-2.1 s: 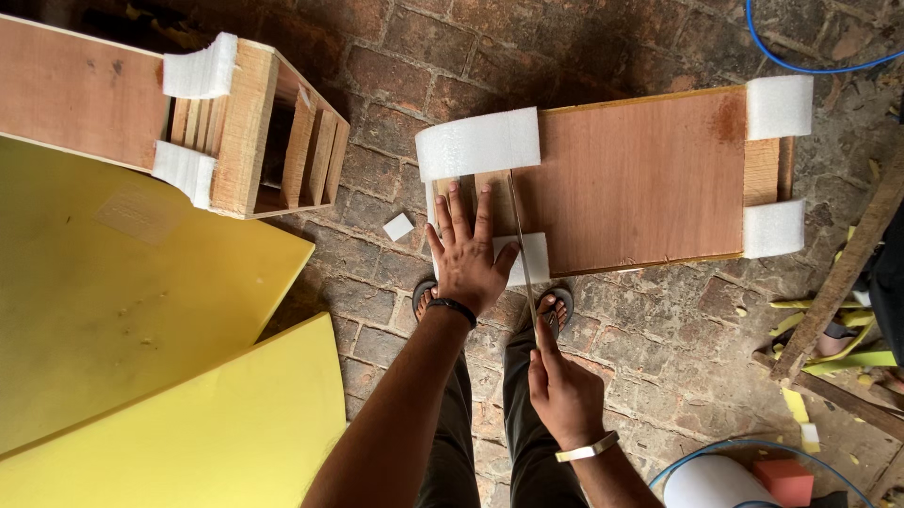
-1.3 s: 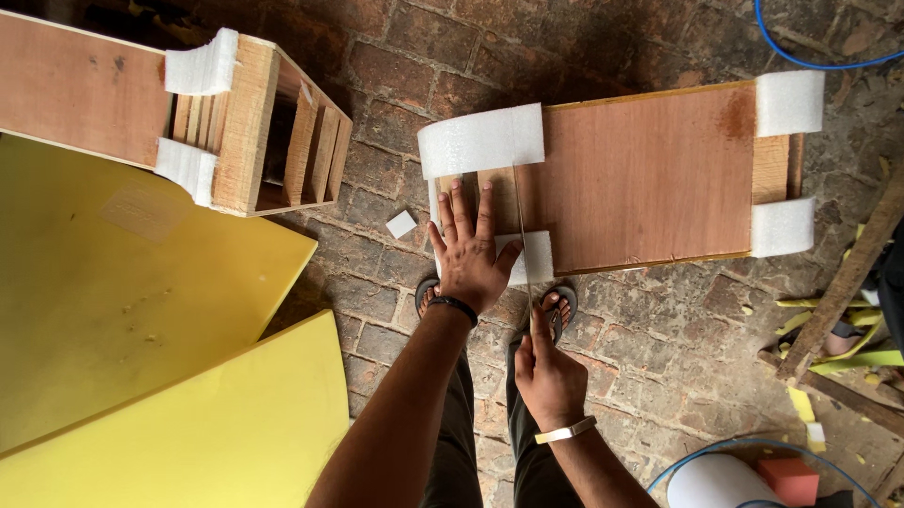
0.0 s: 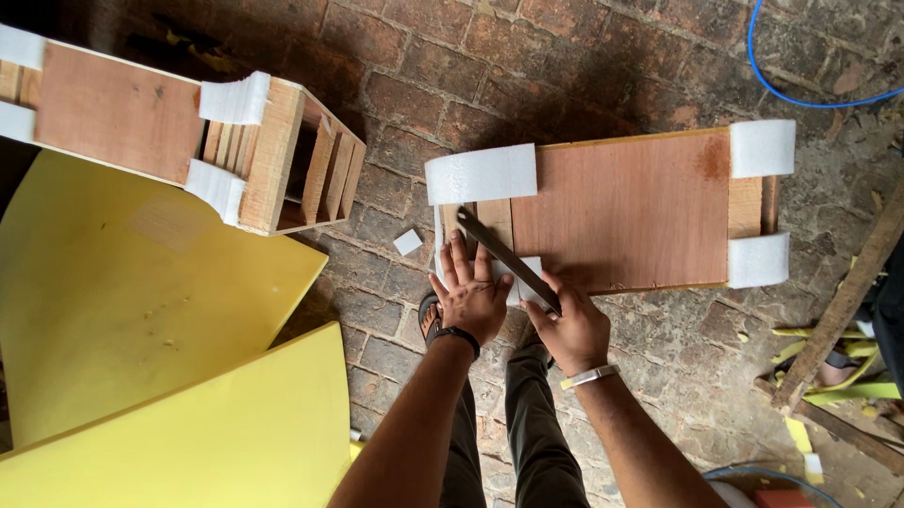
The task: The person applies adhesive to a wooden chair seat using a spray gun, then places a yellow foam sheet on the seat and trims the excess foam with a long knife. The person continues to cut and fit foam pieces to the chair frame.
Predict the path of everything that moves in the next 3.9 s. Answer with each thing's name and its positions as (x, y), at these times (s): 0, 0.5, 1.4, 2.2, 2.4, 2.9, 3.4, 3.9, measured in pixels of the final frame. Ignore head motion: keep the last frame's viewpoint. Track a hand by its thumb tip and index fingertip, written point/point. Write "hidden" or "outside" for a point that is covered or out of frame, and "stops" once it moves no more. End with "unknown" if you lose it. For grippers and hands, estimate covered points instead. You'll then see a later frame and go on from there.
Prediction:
long knife blade: (508, 260) (507, 246) (543, 233) (667, 242) (640, 234) (569, 249) (597, 193) (448, 180)
small white foam offcut: (530, 278) (529, 281) (534, 294) (537, 294) (539, 305) (542, 315) (504, 262) (445, 78)
left hand: (510, 275)/(481, 232) (510, 272)/(486, 230) (508, 273)/(480, 230) (511, 297)/(522, 279) (519, 303)/(526, 284) (534, 299)/(545, 298) (514, 271)/(511, 255) (513, 252)/(481, 171)
right hand: (526, 302)/(544, 274) (520, 302)/(545, 262) (543, 283)/(546, 283) (552, 319)/(561, 306) (559, 331)/(566, 289) (550, 323)/(547, 297) (555, 284)/(549, 275) (517, 228)/(515, 166)

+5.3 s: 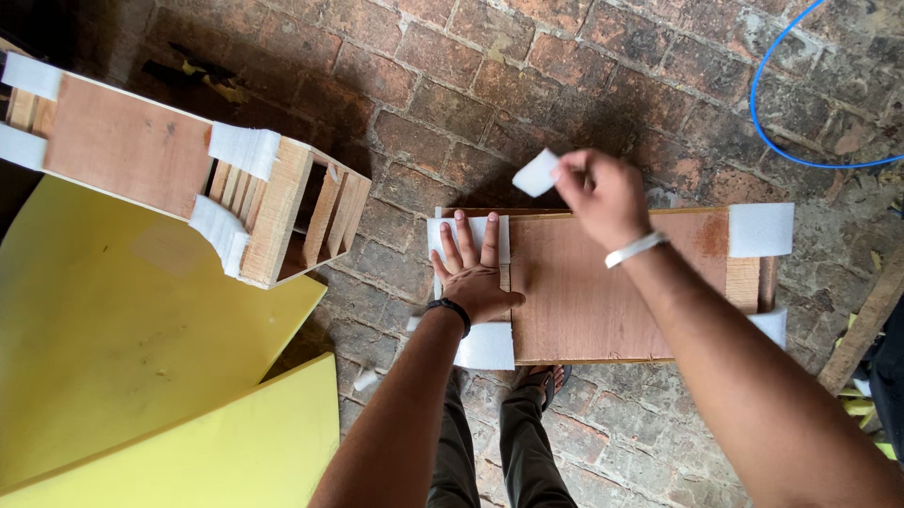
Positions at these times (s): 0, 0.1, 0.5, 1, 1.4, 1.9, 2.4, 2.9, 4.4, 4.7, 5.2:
long knife blade: (603, 102) (616, 91) (613, 225) (613, 249) (556, 281) (613, 313) (583, 265) (588, 268) (683, 224) (695, 283) (709, 281)
wooden chair frame with white foam edging: (607, 285) (607, 285) (607, 285) (607, 285) (607, 285) (607, 285) (565, 331) (573, 325) (541, 306) (537, 307) (539, 293)
small white foam offcut: (537, 172) (543, 152) (536, 273) (518, 344) (491, 355) (371, 207) hidden hidden hidden hidden hidden
left hand: (520, 305)/(493, 214) (519, 306)/(493, 215) (508, 277)/(515, 273) (516, 353)/(539, 335) (496, 351)/(506, 343) (468, 269)/(420, 200) (482, 331)/(451, 238) (485, 350)/(458, 244) (502, 339)/(453, 235) (503, 340)/(454, 237) (498, 374)/(427, 336)
right hand: (554, 176)/(556, 170) (570, 155)/(571, 161) (568, 263)/(558, 272) (535, 354)/(535, 353) (522, 379)/(510, 364) (563, 389)/(555, 385) (568, 335)/(564, 349) (573, 328)/(567, 349) (695, 299)/(693, 329) (677, 349)/(667, 366) (682, 348)/(671, 369)

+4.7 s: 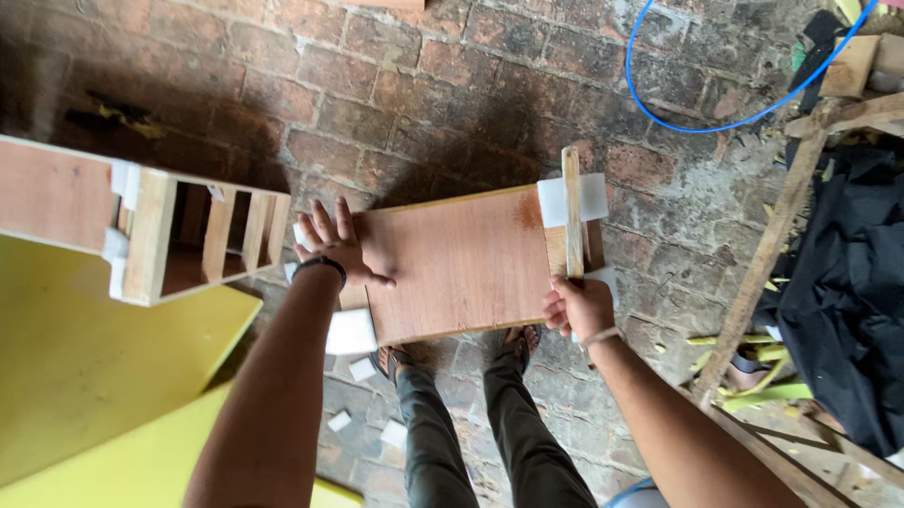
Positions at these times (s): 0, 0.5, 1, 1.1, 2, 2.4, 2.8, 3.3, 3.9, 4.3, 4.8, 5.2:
long knife blade: (573, 217) (576, 222) (551, 257) (562, 296) outside outside outside stops
wooden chair frame with white foam edging: (455, 264) (468, 250) (451, 229) (457, 224) stops
left hand: (394, 287)/(340, 199) (399, 320)/(330, 293) (394, 330)/(327, 295) (385, 329)/(329, 284) (837, 427)/(822, 390) outside outside outside outside outside outside outside
right hand: (555, 278)/(550, 295) (558, 275)/(553, 297) (545, 312)/(546, 313) (560, 341)/(559, 334) outside outside outside outside outside outside outside outside

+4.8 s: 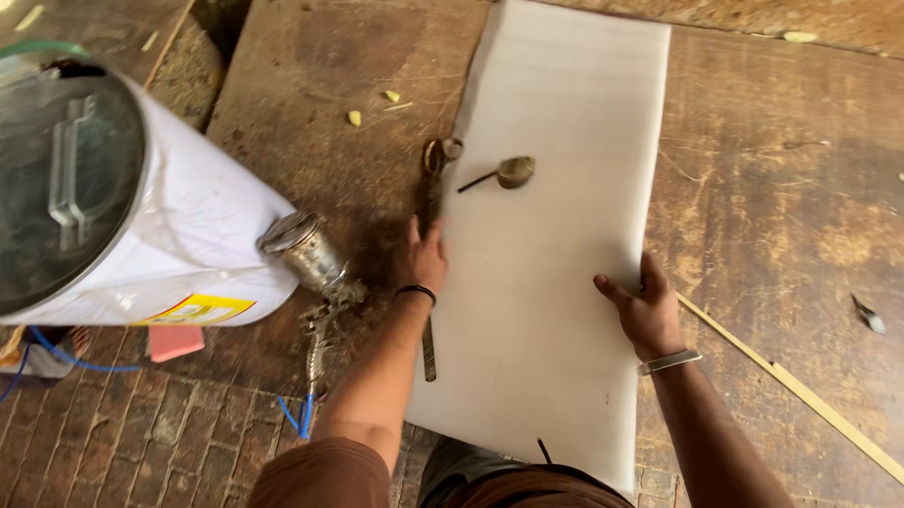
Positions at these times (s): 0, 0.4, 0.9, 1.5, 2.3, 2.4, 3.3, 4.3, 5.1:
large white foam sheet: (544, 247) (655, 250) outside outside (766, 501) stops
thin wooden strip: (791, 384) (791, 384) (791, 384) (721, 345) outside outside hidden hidden (774, 468)
large scissors: (436, 181) (401, 148) stops
left hand: (443, 240)/(439, 214) (461, 202)/(450, 178) (622, 287)/(623, 266) (759, 352)/(765, 347) outside outside outside outside outside
right hand: (599, 274)/(615, 246) (768, 286)/(776, 262) outside outside outside outside outside outside outside

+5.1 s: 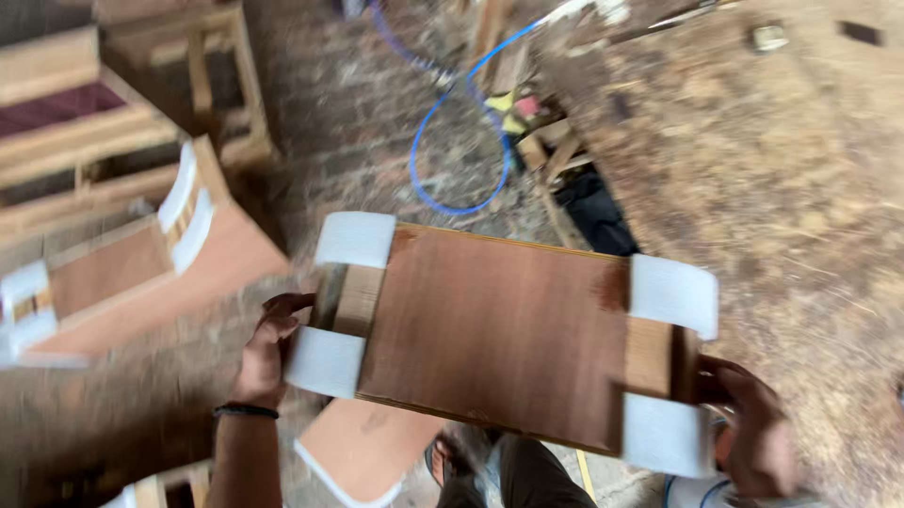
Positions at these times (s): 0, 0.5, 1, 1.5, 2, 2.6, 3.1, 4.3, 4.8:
wooden chair frame with white foam edging: (501, 332) outside outside outside outside stops
metal spray gun: (600, 8) (600, 8) (600, 8) (600, 8) (598, 14) outside (874, 4) outside outside
blue air hose: (452, 92) (452, 92) (452, 92) (452, 92) (452, 92) (452, 92) (452, 92) (575, 240) (594, 231)
left hand: (290, 321)/(313, 294) (755, 44)/(720, 83) (827, 80)/(798, 37) (811, 68)/(798, 40) (572, 37)/(564, 18) (601, 19)/(603, 17) (739, 3)/outside outside/(629, 3) outside
right hand: (734, 372)/(697, 359) outside outside outside (769, 15)/(793, 2) (774, 33)/(790, 38) outside outside outside

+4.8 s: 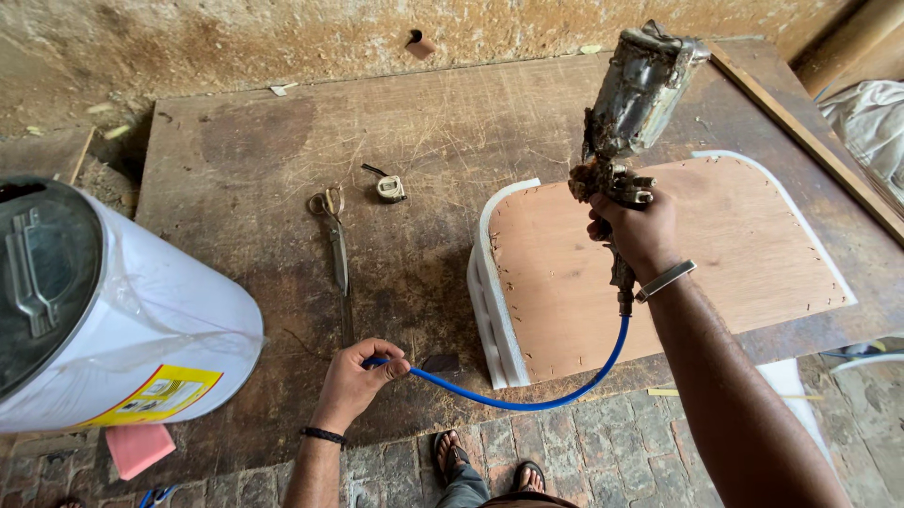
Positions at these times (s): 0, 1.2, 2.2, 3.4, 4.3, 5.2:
metal spray gun: (626, 141) (696, 300) (860, 140) outside outside outside
blue air hose: (523, 406) outside (638, 427) (832, 421) outside outside
left hand: (407, 366)/(402, 360) (539, 481)/(522, 439) (521, 360)/(505, 340) (814, 406)/(763, 383) (846, 446)/(793, 400) outside/(651, 459)
right hand: (595, 193)/(596, 195) (696, 383)/(684, 366) (789, 202)/(790, 197) outside outside outside

